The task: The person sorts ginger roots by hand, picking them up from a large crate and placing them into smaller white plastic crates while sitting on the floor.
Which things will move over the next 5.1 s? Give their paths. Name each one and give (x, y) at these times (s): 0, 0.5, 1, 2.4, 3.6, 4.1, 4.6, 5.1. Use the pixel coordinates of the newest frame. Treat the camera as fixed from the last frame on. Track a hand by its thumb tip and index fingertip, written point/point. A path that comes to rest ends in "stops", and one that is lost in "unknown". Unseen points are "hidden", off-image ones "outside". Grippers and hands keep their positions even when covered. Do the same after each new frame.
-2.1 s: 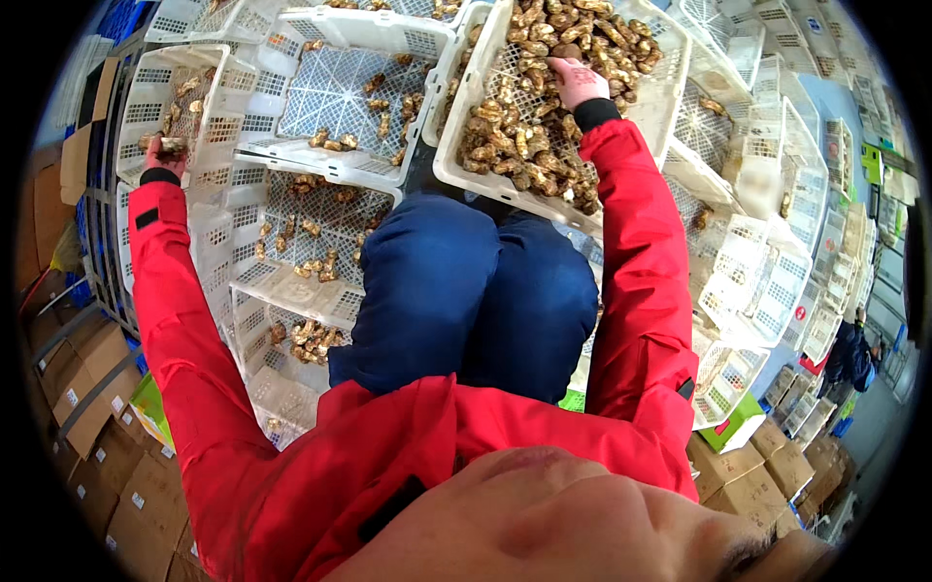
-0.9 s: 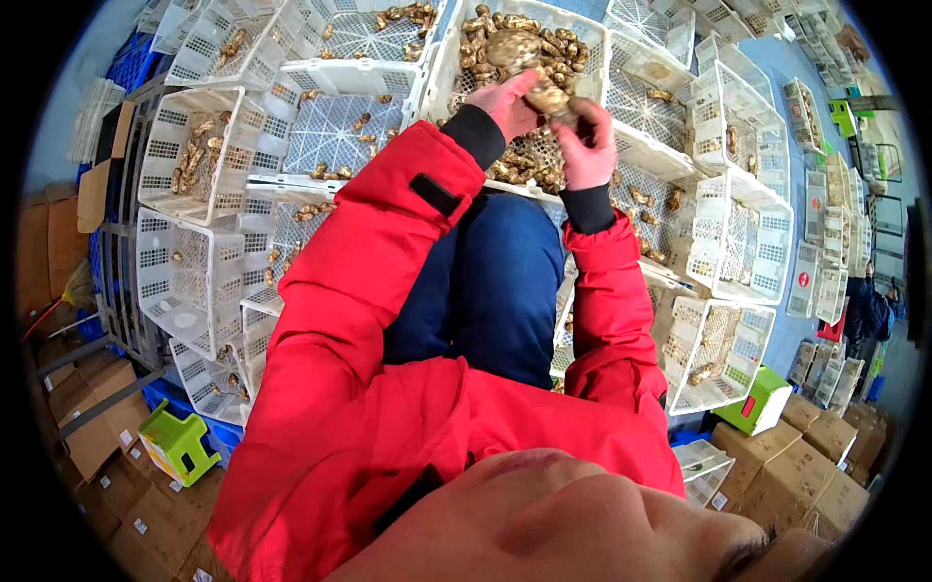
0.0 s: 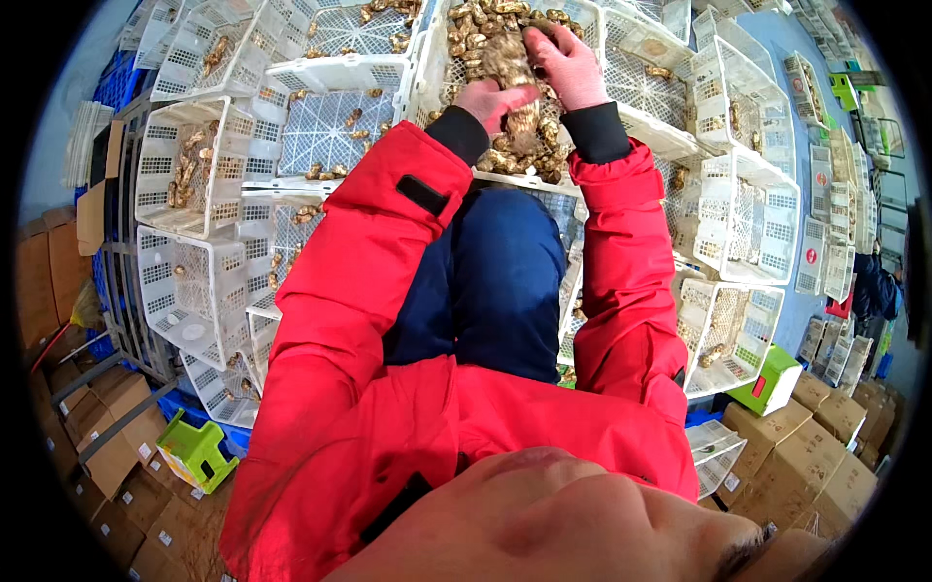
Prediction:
large pale ginger root with bulbous head: (511, 76) (488, 56) (484, 50) (469, 54) (504, 59) (513, 50) (654, 184) (660, 378)
left hand: (529, 83)/(533, 87) (488, 59)/(506, 65) (483, 50)/(507, 49) (482, 53)/(479, 62) (504, 60)/(518, 67) (507, 72)/(491, 61) (501, 62)/(501, 74) (502, 54)/(495, 62)
right hand: (539, 39)/(537, 30) (524, 113)/(509, 118) (520, 111)/(519, 115) (511, 103)/(530, 106) (558, 92)/(526, 106) (492, 95)/(505, 85) (643, 191)/(638, 183) (644, 386)/(639, 381)

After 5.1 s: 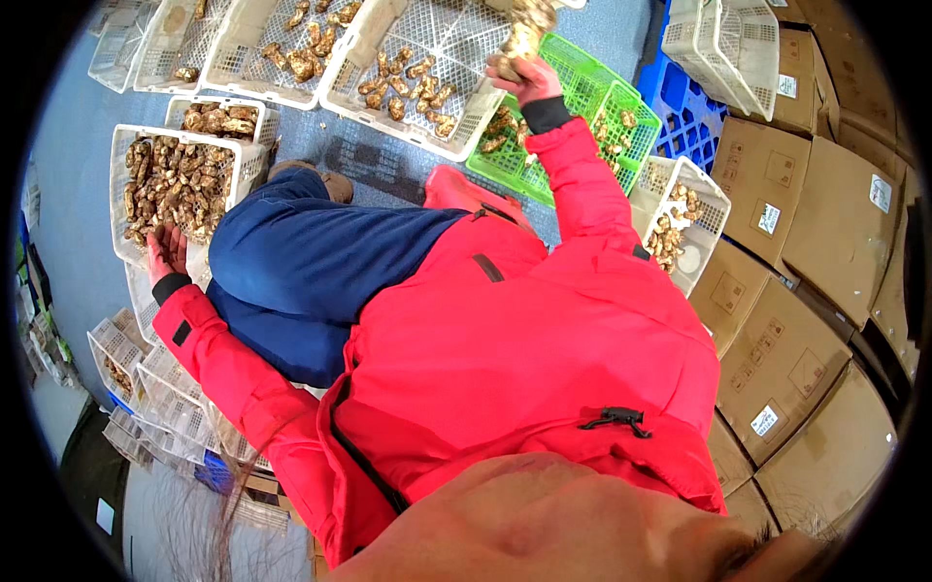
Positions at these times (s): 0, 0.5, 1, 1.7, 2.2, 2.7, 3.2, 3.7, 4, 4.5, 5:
large pale ginger root with bulbous head: (524, 32) (590, 77) (524, 81) hidden hidden hidden hidden hidden hidden hidden hidden
medium ginger root with dark round head: hidden hidden hidden hidden (216, 235) (157, 230) (145, 270) (147, 265) (147, 271) (141, 233) (126, 236)
left hand: (147, 236)/(161, 226) (148, 235)/(162, 226) (151, 280)/(163, 269) (158, 335)/(157, 320) (156, 353)/(152, 332) (156, 290)/(159, 276) (143, 275)/(146, 251) (149, 266)/(153, 250) (146, 269)/(151, 256) (158, 252)/(168, 235) (148, 259)/(161, 228)
right hand: (529, 57)/(516, 64) (578, 89)/(574, 87) (530, 99)/(535, 88) (197, 202)/(196, 192) (235, 231)/(229, 228) (156, 223)/(151, 210) (150, 223)/(145, 220) (153, 245)/(161, 246) (151, 260)/(137, 248) (147, 236)/(140, 227) (136, 249)/(128, 237)

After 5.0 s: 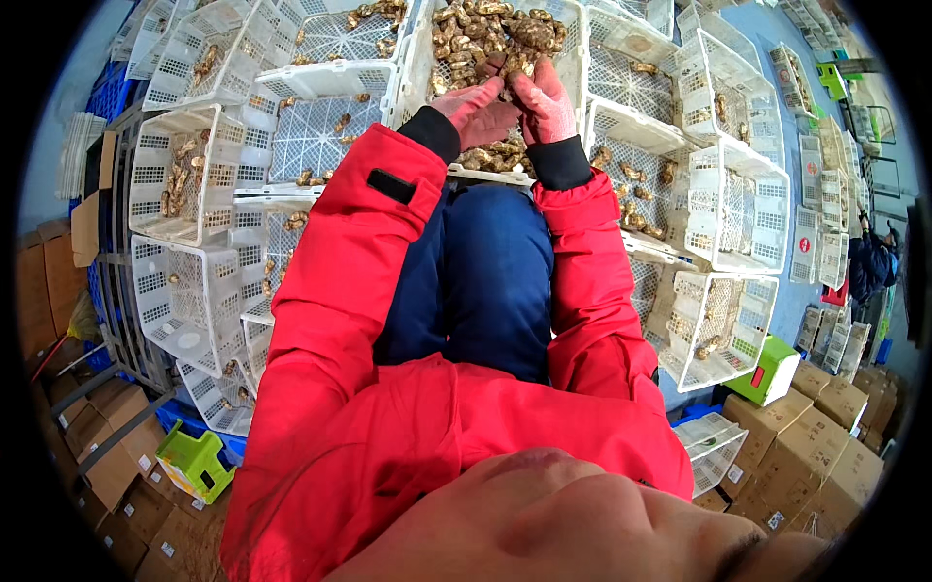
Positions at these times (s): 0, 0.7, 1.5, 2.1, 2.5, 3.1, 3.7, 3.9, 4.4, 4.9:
medium ginger root with dark round head: (527, 51) (527, 65) (528, 70) (527, 71) (525, 75) (523, 74) (520, 77) (523, 75) (516, 77) (273, 182)
left hand: (492, 78)/(508, 89) (496, 88)/(506, 88) (498, 94)/(502, 87) (490, 86)/(505, 91) (493, 79)/(517, 80) (496, 82)/(516, 84) (491, 80)/(515, 104) (489, 84)/(511, 83) (494, 76)/(519, 72) (267, 191)/(280, 176)
right hand: (525, 77)/(524, 52) (536, 75)/(529, 55) (531, 79)/(525, 57) (547, 75)/(535, 47) (545, 72)/(527, 58) (538, 80)/(525, 68) (539, 80)/(529, 68) (541, 87)/(534, 76) (530, 88)/(520, 51) (575, 99)/(558, 93)

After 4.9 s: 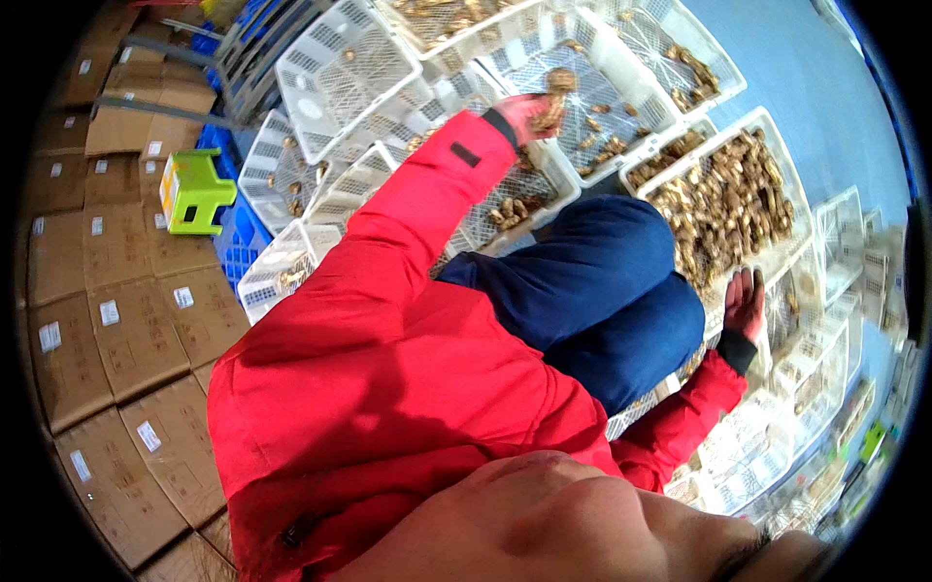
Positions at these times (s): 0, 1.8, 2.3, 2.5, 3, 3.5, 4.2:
medium ginger root with dark round head: (553, 99) (381, 127) (305, 93) (264, 140) hidden hidden hidden
left hand: (545, 100)/(560, 101) (381, 133)/(381, 113) (294, 93)/(289, 89) (252, 133)/(252, 130) (428, 25)/(448, 22) (746, 182)/(751, 193) (758, 201)/(758, 210)
right hand: (765, 289)/(758, 271) (770, 350)/(764, 340) (747, 323)/(743, 316) (748, 325)/(743, 317) (765, 287)/(760, 279) (758, 220)/(765, 223) (750, 222)/(756, 230)

